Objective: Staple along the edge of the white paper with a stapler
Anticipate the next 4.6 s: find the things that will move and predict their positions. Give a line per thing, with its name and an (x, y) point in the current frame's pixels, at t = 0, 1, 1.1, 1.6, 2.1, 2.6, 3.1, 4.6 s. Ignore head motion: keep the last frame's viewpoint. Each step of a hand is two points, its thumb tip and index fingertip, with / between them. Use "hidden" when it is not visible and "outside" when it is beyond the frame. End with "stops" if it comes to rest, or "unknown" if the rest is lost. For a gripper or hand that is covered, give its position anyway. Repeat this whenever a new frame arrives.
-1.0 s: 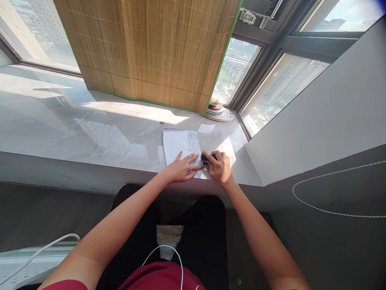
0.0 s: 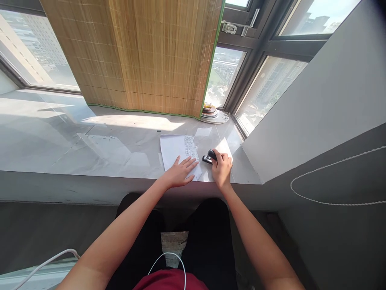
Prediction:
black stapler with orange button: (210, 158) (172, 148) (171, 147) (185, 149) (180, 149) (182, 154) stops
left hand: (194, 176)/(200, 165) (138, 153)/(138, 148) (137, 153)/(138, 148) (137, 153)/(138, 147) (143, 152)/(146, 151) (175, 165)/(172, 149) (170, 157)/(168, 146) (156, 146)/(158, 145)
right hand: (214, 159)/(213, 150) (171, 151)/(172, 148) (170, 153)/(170, 148) (186, 156)/(185, 149) (179, 154)/(179, 147) (187, 159)/(184, 152) (192, 152)/(187, 147) (182, 157)/(184, 151)

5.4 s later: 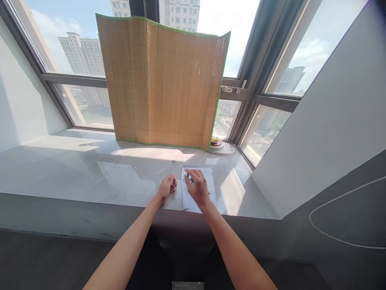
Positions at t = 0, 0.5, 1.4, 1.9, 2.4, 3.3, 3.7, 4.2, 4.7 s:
black stapler with orange button: (192, 180) (198, 187) (198, 187) (198, 187) (197, 184) (198, 187) stops
left hand: (176, 176)/(176, 181) (179, 178)/(175, 185) (172, 168)/(176, 165) (174, 181)/(179, 180) (180, 181)/(184, 179) (185, 184)/(185, 186) (182, 179)/(183, 182) (184, 185)/(186, 183) (185, 187)/(186, 186)
right hand: (189, 177)/(185, 171) (217, 166)/(220, 163) (219, 177)/(217, 177) (220, 177)/(216, 178) (197, 191)/(195, 181) stops

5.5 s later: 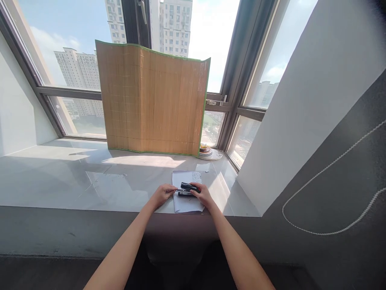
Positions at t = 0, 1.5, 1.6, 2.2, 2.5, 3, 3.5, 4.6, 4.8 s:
black stapler with orange button: (190, 190) (188, 192) (196, 196) (171, 189) stops
white paper with rows of staples: (188, 192) (191, 192) (196, 195) (206, 195) (194, 194) (149, 193) (171, 190) (176, 188) (176, 188)
left hand: (174, 191)/(178, 190) (171, 186)/(172, 187) (172, 187)/(173, 188) (146, 184)/(147, 178) (130, 189)/(130, 183) stops
right hand: (190, 191)/(188, 185) (188, 195)/(187, 188) (196, 199)/(194, 191) (204, 176)/(206, 171) (190, 176)/(192, 170) (151, 174)/(156, 167) (172, 173)/(178, 167) (175, 171)/(180, 165) (176, 170)/(180, 165)

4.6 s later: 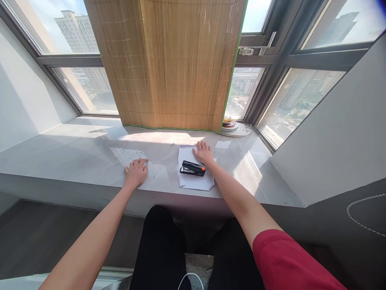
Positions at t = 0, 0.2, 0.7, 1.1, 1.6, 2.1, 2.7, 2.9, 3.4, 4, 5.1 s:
black stapler with orange button: (193, 168) (193, 168) (191, 167) (208, 149) (223, 144) (222, 147) (222, 154) (222, 157) (220, 159) (220, 162) (220, 163)
left hand: (145, 165)/(148, 160) (146, 165)/(147, 160) (146, 165)/(147, 161) (146, 165)/(147, 160) (185, 156)/(190, 153) (204, 149)/(204, 144) (200, 143)/(202, 145) (202, 143)/(203, 145) (204, 144)/(205, 141) (209, 154)/(210, 152) (210, 155)/(210, 152)
right hand: (194, 149)/(199, 142) (194, 148)/(198, 142) (190, 165)/(188, 159) (205, 155)/(202, 148) (220, 146)/(218, 142) (220, 149)/(218, 144) (220, 157)/(218, 154) (218, 158)/(218, 157) (210, 150)/(217, 158) (210, 153)/(218, 160) (210, 154)/(219, 159)

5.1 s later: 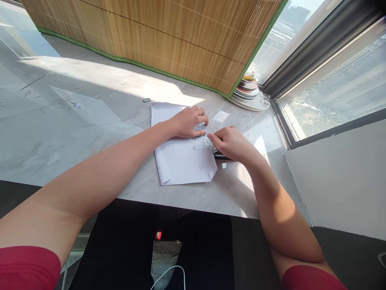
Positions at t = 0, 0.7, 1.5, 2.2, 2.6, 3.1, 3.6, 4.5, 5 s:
black stapler with orange button: (222, 153) (221, 154) (232, 150) (241, 146) (241, 146) (239, 133) (232, 110) (227, 112) (226, 113)
white paper with rows of staples: (183, 145) (183, 145) (183, 145) (183, 145) (183, 145) (187, 139) (189, 140) stops
left hand: (206, 134)/(206, 128) (205, 133)/(207, 128) (203, 130)/(206, 128) (203, 127)/(205, 125) (206, 135)/(210, 123) (207, 137)/(210, 123) (207, 140)/(211, 132) (213, 138)/(207, 139) (212, 137)/(209, 139)
right hand: (208, 134)/(223, 148) (207, 137)/(217, 151) (202, 138)/(204, 140) (233, 133)/(242, 134) (252, 126)/(250, 130) (244, 133)/(238, 124) (236, 106)/(231, 105) (227, 110)/(226, 108) (226, 110)/(225, 109)

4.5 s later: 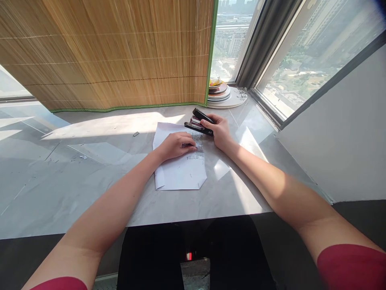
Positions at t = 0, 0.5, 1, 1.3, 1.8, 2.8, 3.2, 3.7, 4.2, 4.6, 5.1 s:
black stapler with orange button: (201, 122) (200, 123) (200, 124) (200, 124) (200, 124) (200, 123) (200, 123) (201, 120) (182, 138) (181, 143) (183, 144)
left hand: (198, 149)/(195, 150) (196, 148)/(196, 150) (197, 149)/(194, 151) (195, 149)/(199, 150) (196, 154)/(198, 151) (190, 152)/(200, 145) (193, 153)/(201, 149) (184, 141)/(189, 141) (169, 128)/(171, 124) (169, 131)/(174, 124) (169, 127)/(172, 123)
right hand: (200, 121)/(201, 119) (200, 122)/(200, 120) (200, 122)/(200, 119) (200, 122)/(200, 119) (200, 122)/(200, 120) (199, 122)/(200, 119) (200, 122)/(201, 119) (201, 120)/(201, 115) (184, 141)/(182, 133) (182, 146)/(180, 139) (196, 140)/(188, 140)

